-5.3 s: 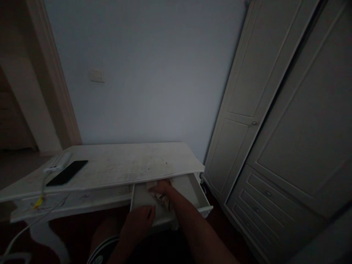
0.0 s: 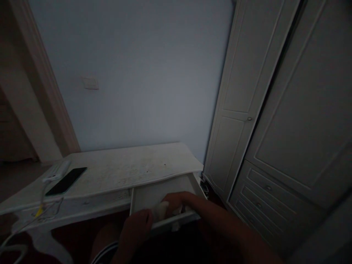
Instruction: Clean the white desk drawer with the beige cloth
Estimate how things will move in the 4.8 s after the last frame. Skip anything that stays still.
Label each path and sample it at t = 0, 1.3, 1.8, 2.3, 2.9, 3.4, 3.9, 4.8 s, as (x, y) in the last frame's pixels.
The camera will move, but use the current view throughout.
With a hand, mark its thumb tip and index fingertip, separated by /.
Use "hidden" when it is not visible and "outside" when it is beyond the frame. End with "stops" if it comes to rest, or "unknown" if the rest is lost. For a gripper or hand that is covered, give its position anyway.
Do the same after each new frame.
beige patterned cloth: (162, 210) (178, 195) (164, 201) (149, 207) (156, 211) (184, 194) (179, 192) (156, 204)
left hand: (149, 215)/(150, 220) (151, 211)/(151, 219) (151, 211)/(151, 220) (152, 212)/(152, 217) (150, 217)/(150, 217) (150, 213)/(149, 221) (150, 213)/(150, 222) (147, 210)/(150, 209)
right hand: (167, 219)/(164, 213) (171, 198)/(170, 178) unknown

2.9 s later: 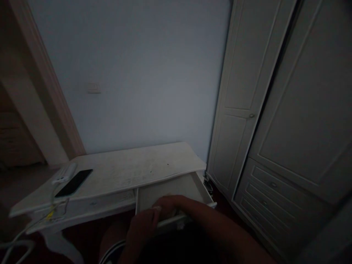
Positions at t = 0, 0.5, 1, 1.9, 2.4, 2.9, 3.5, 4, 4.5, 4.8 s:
beige patterned cloth: (161, 211) (188, 194) (182, 191) (160, 204) (197, 208) (166, 216) (186, 216) (178, 216) (198, 209) (194, 213)
left hand: (155, 217)/(155, 217) (154, 213)/(154, 221) (155, 213)/(155, 222) (151, 210)/(154, 209) (157, 209)/(157, 219) (151, 211)/(153, 208) (150, 216)/(155, 209) (151, 218)/(156, 211) (159, 212)/(157, 220) (160, 211)/(158, 219)
right hand: (160, 219)/(155, 219) (183, 189)/(181, 182) (173, 187)/(171, 181) (151, 222)/(147, 221) (192, 231)/(184, 214) (150, 252)/(143, 236) (168, 234)/(170, 214) (163, 240)/(164, 217) (198, 225)/(196, 206) (184, 227)/(183, 207)

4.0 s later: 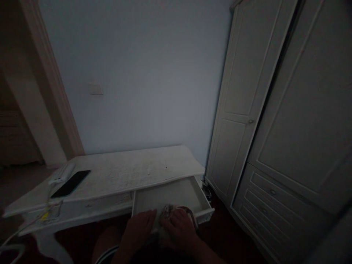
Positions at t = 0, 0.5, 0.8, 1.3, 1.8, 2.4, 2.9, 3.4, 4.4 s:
beige patterned cloth: (175, 221) (195, 215) (191, 218) (165, 228) (189, 218) (202, 213) (202, 218) (198, 220) (184, 204)
white desk drawer: (172, 202) (169, 204) (169, 204) (171, 203) (169, 204) (168, 204) (168, 204) (169, 204) (166, 198)
left hand: (148, 222)/(153, 215) (156, 216)/(154, 224) (156, 215)/(154, 224) (148, 216)/(153, 214) (152, 215)/(153, 220) (155, 222)/(154, 223) (156, 217)/(154, 226) (158, 220)/(152, 230) (157, 211)/(151, 212)
right hand: (159, 246)/(161, 222) (195, 231)/(194, 211) (180, 233)/(181, 212) (146, 240)/(148, 218) (185, 231)/(187, 209) (205, 228)/(204, 221) (204, 229)/(203, 228) (201, 242)/(195, 232) (189, 217)/(184, 206)

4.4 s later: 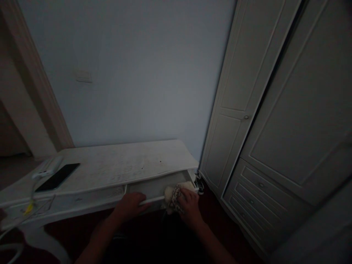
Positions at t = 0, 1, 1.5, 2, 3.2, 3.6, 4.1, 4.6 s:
beige patterned cloth: (177, 197) (151, 203) (147, 209) (143, 214) (142, 212) (126, 224) (124, 225) (168, 208)
left hand: (150, 203)/(144, 205) (147, 188)/(150, 190) (150, 190)/(149, 196) (148, 191)/(146, 196) (148, 190)/(147, 199) (150, 194)/(148, 200) (149, 193)/(149, 200) (150, 198)/(148, 203)
right hand: (181, 208)/(177, 198) (132, 217)/(133, 207) (129, 232)/(131, 225) (147, 217)/(146, 206) (140, 221)/(141, 212) (126, 228)/(128, 221) (122, 230)/(125, 223) (175, 212)/(170, 203)

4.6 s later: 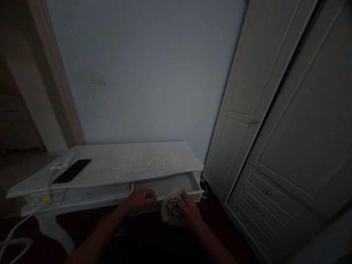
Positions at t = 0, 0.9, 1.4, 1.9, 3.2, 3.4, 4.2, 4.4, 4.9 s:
beige patterned cloth: (173, 208) (200, 201) (195, 198) (144, 213) (154, 201) (148, 201) (170, 196) (150, 199) (156, 210)
right hand: (179, 212)/(175, 203) (200, 207)/(200, 199) (193, 205)/(195, 197) (134, 226)/(133, 222) (157, 195)/(161, 178) (178, 196)/(184, 194) (179, 197)/(187, 195) (178, 198)/(187, 196) (183, 203)/(192, 201)

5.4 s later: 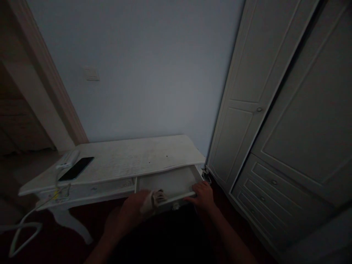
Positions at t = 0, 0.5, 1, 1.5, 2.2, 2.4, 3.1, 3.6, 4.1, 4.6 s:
beige patterned cloth: (147, 203) (173, 203) (147, 208) (176, 202) (144, 207) (145, 207) (162, 203) (156, 204) stops
left hand: (150, 209)/(154, 196) (186, 215)/(181, 197) (149, 217)/(154, 200) (176, 207)/(178, 195) (140, 216)/(152, 201) (147, 216)/(157, 199) (161, 209)/(167, 194) (159, 212)/(167, 200) (157, 211)/(166, 197) (161, 211)/(169, 198)

